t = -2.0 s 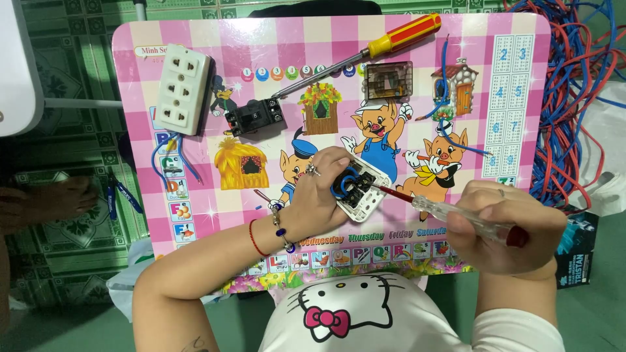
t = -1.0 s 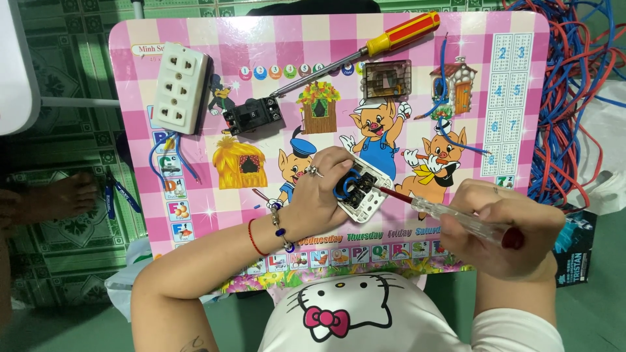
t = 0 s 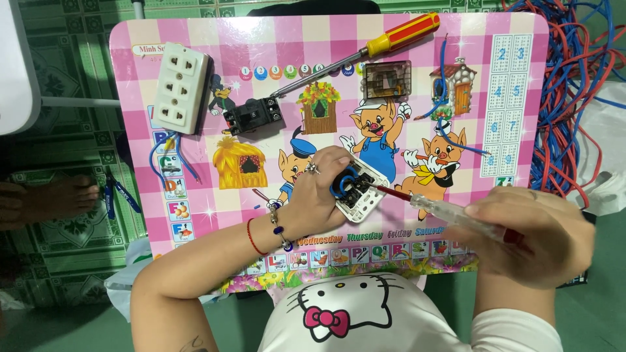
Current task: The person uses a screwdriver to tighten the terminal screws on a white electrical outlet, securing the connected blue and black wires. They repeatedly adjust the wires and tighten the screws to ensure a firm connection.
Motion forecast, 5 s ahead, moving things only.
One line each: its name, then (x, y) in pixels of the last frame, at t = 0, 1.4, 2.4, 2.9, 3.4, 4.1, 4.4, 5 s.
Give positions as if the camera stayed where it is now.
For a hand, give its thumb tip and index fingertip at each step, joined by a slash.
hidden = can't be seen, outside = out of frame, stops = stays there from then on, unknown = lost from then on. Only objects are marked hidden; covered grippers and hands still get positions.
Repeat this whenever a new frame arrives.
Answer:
white outlet with looped blue wires: (358, 191) (360, 191) (359, 192) (359, 190) (361, 213) (363, 214) (365, 217) (364, 209)
clear tester screwdriver with red cap: (448, 212) (443, 224) (445, 221) (487, 232) (398, 208) (409, 209) (443, 127) (450, 123)
left hand: (360, 195)/(347, 162) (359, 194)/(349, 163) (360, 195)/(349, 163) (358, 197)/(349, 162) (361, 216)/(367, 183) (360, 214)/(368, 181) (365, 224)/(369, 190) (363, 217)/(366, 182)
right hand: (447, 239)/(474, 212) (441, 234)/(465, 239) (441, 236)/(468, 226) (577, 252)/(547, 250) (373, 214)/(398, 213) (383, 207)/(388, 207) (401, 131)/(398, 123) (444, 124)/(438, 111)

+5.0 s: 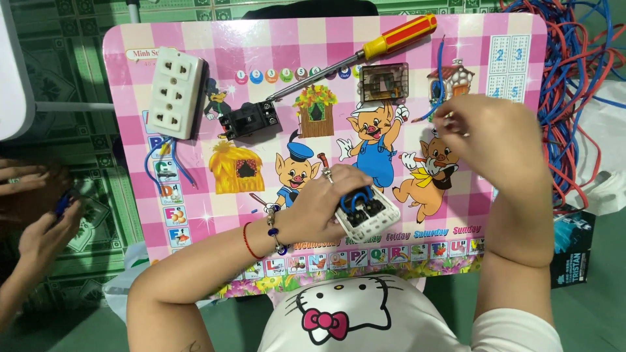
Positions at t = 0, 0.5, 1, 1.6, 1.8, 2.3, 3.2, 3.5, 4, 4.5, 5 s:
white outlet with looped blue wires: (366, 212) (357, 199) stops
clear tester screwdriver with red cap: (452, 124) (434, 147) (410, 174) (413, 180) (404, 181) (400, 180) (402, 176) (406, 181) (400, 181) (400, 177) (394, 175)
left hand: (365, 220)/(368, 185) (365, 210)/(358, 168) (362, 207)/(364, 172) (361, 205)/(364, 175) (361, 208)/(364, 175) (363, 211)/(365, 175) (361, 209)/(364, 174) (360, 207)/(364, 172) (362, 210)/(365, 175) (355, 206)/(365, 175) (354, 206)/(363, 171)
right hand: (446, 126)/(440, 113) (392, 156)/(388, 144) (390, 178)/(385, 173) (378, 194)/(371, 196) (373, 197)/(367, 197) (370, 197)/(366, 198) (372, 195)/(368, 196) (375, 193)/(371, 196) (372, 197)/(368, 199) (373, 202)/(369, 202) (367, 196)/(363, 198)

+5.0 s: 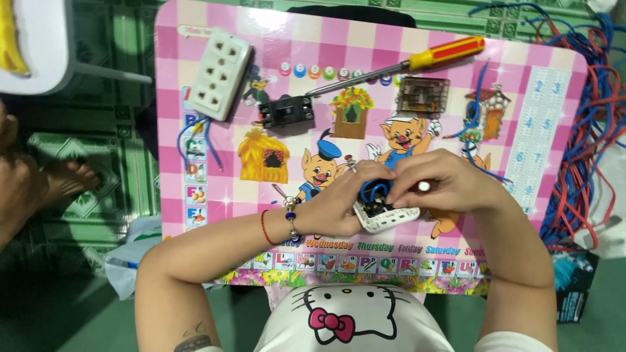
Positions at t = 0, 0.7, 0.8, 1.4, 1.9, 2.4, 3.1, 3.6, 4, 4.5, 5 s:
clear tester screwdriver with red cap: (424, 186) (430, 184) (429, 183) (420, 184) (432, 173) (467, 190) (487, 245) (484, 245) (483, 245) (481, 255) (470, 257)
right hand: (394, 202)/(389, 204) (398, 202)/(394, 202) (397, 200)/(394, 199) (392, 200)/(390, 197) (403, 191)/(392, 186) (422, 194)/(434, 175) (472, 254)/(466, 232) (466, 250)/(469, 232) (461, 242)/(467, 231) (460, 252)/(466, 246) (450, 260)/(458, 245)

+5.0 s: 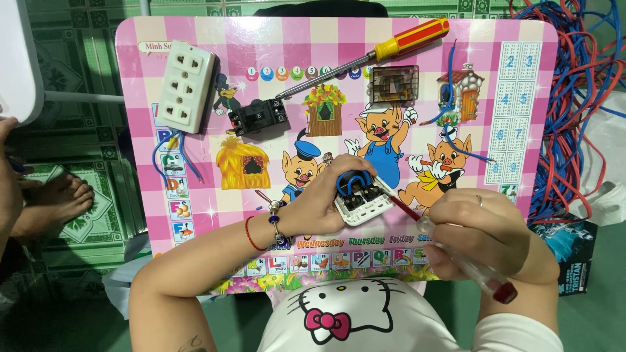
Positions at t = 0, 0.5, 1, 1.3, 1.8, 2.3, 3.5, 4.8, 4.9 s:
clear tester screwdriver with red cap: (446, 244) (495, 232) (462, 244) (453, 241) (437, 239) (426, 239) (431, 236) (426, 228) (427, 228)
left hand: (363, 206)/(365, 169) (365, 213)/(363, 167) (366, 221)/(367, 172) (367, 217)/(368, 170) stops
right hand: (427, 249)/(433, 234) (481, 272)/(461, 213) (444, 267)/(470, 244) (476, 277)/(461, 244) (427, 251)/(468, 271) (411, 247)/(448, 263) (429, 244)/(439, 247) (439, 253)/(424, 242) (423, 244)/(424, 236)

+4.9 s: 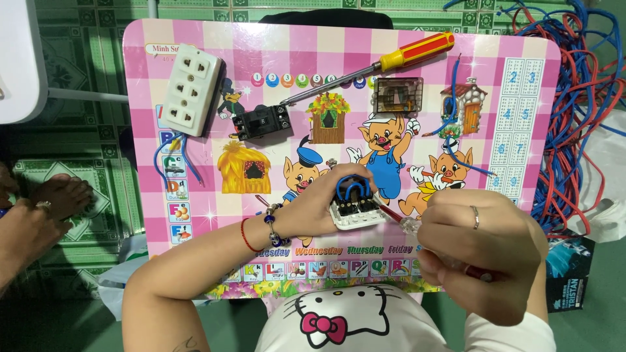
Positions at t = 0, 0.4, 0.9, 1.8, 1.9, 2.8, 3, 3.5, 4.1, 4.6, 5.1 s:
clear tester screwdriver with red cap: (430, 241) (430, 239) (428, 240) (465, 165) (460, 162) (445, 171) (389, 205) (389, 201) (399, 206) stops
right hand: (426, 257)/(428, 249) (429, 254)/(439, 253) (424, 255)/(425, 250) (410, 193)/(379, 204) (406, 196)/(384, 206) (401, 196)/(380, 207) (378, 208)/(381, 210) (373, 210)/(380, 211) (382, 209)/(384, 208) (380, 206)/(386, 206) (389, 199)/(382, 206)

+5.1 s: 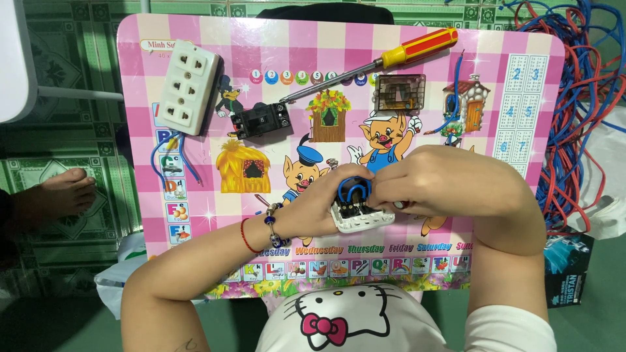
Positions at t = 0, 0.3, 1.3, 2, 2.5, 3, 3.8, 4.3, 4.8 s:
clear tester screwdriver with red cap: (401, 203) (396, 200) (398, 199) (436, 178) (450, 180) (440, 176) (427, 224) (433, 202) (433, 246)
right hand: (391, 198)/(383, 206) (379, 206)/(379, 209) (379, 207)/(396, 208) (390, 198)/(395, 203) (408, 197)/(399, 210) (394, 200)/(377, 197) (421, 215)/(405, 230) (426, 240)/(435, 186) (458, 276)/(447, 251)

